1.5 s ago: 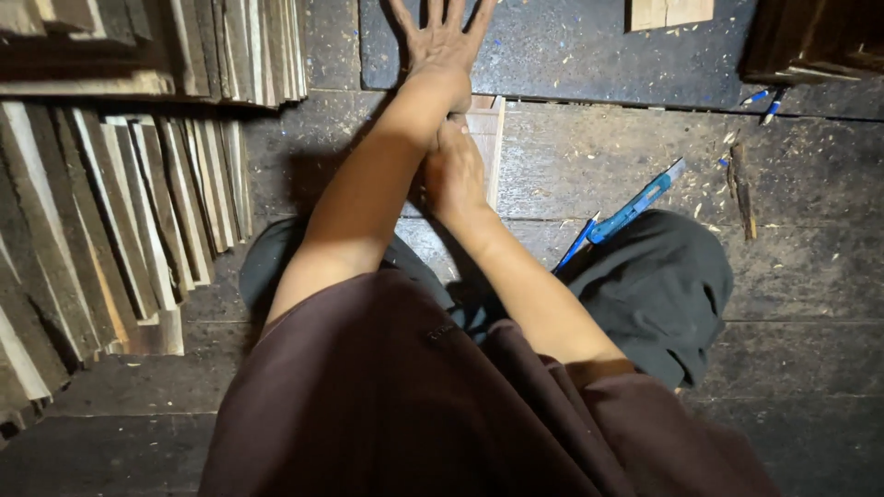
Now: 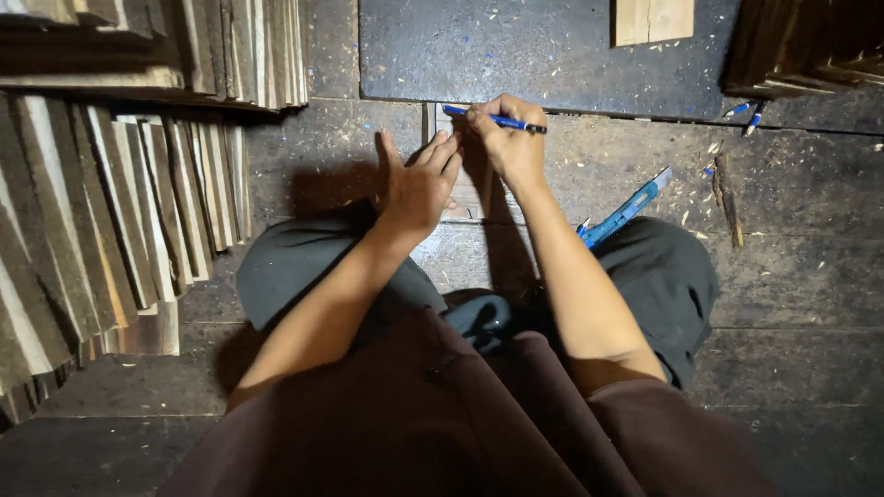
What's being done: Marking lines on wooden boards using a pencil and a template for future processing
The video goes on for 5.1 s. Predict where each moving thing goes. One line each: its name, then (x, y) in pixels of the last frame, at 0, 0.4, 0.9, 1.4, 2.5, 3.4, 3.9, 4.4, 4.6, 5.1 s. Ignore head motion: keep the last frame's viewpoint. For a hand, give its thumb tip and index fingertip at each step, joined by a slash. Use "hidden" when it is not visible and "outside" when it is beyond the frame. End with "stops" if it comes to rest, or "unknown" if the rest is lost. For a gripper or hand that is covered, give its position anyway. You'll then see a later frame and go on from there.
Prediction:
blue pencil: (495, 120) (512, 60) (562, 103) (494, 99) (479, 261) (476, 262) (474, 262) (473, 272) (495, 260) (538, 152)
left hand: (450, 198)/(458, 153) (407, 156)/(449, 135) (458, 156)/(461, 134) (460, 154)/(462, 135) (433, 192)/(461, 151) (412, 180)/(462, 143) (419, 186)/(461, 145) (443, 163)/(458, 135) (428, 180)/(462, 140) (444, 192)/(458, 153)
right hand: (472, 112)/(476, 116) (505, 66)/(509, 61) (530, 94)/(535, 98) (471, 95)/(479, 108) (468, 251)/(466, 245) (475, 254)/(469, 260) (465, 250)/(465, 253) (472, 259)/(471, 270) (485, 251)/(486, 250) (509, 139)/(513, 150)

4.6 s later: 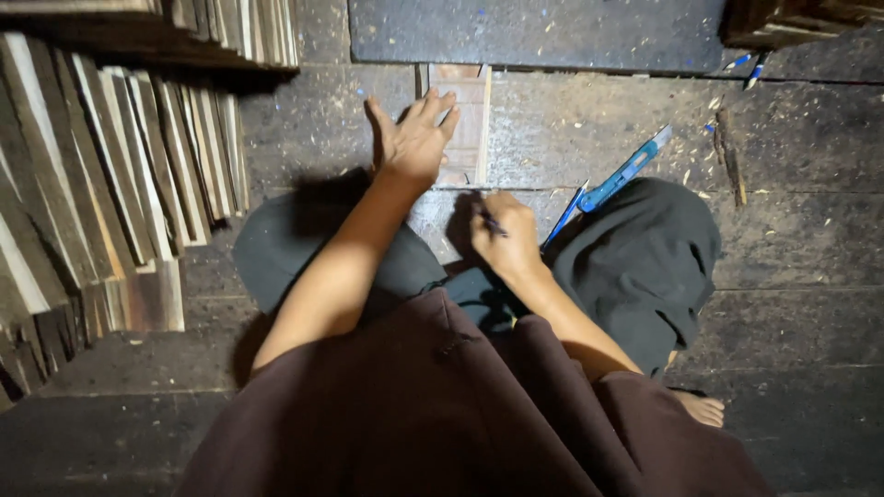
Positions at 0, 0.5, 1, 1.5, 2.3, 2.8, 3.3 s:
blue pencil: (490, 222) (530, 110) (535, 103) (483, 223) (421, 197) (466, 175) (485, 163)
thin lined template: (459, 128) (453, 129) (455, 130) (452, 133) (456, 134) (454, 126) (556, 145)
left hand: (421, 149)/(453, 106) (438, 161)/(450, 119) (440, 148)/(451, 119) (435, 102)/(440, 116) (446, 107)/outside (418, 113)/(391, 66) (428, 164)/(409, 128)
right hand: (481, 214)/(481, 213) (500, 98)/(505, 109) (507, 90)/(511, 97) (471, 212)/(464, 201) (427, 186)/(424, 176) (436, 177)/(464, 134) (469, 176)/(483, 155)

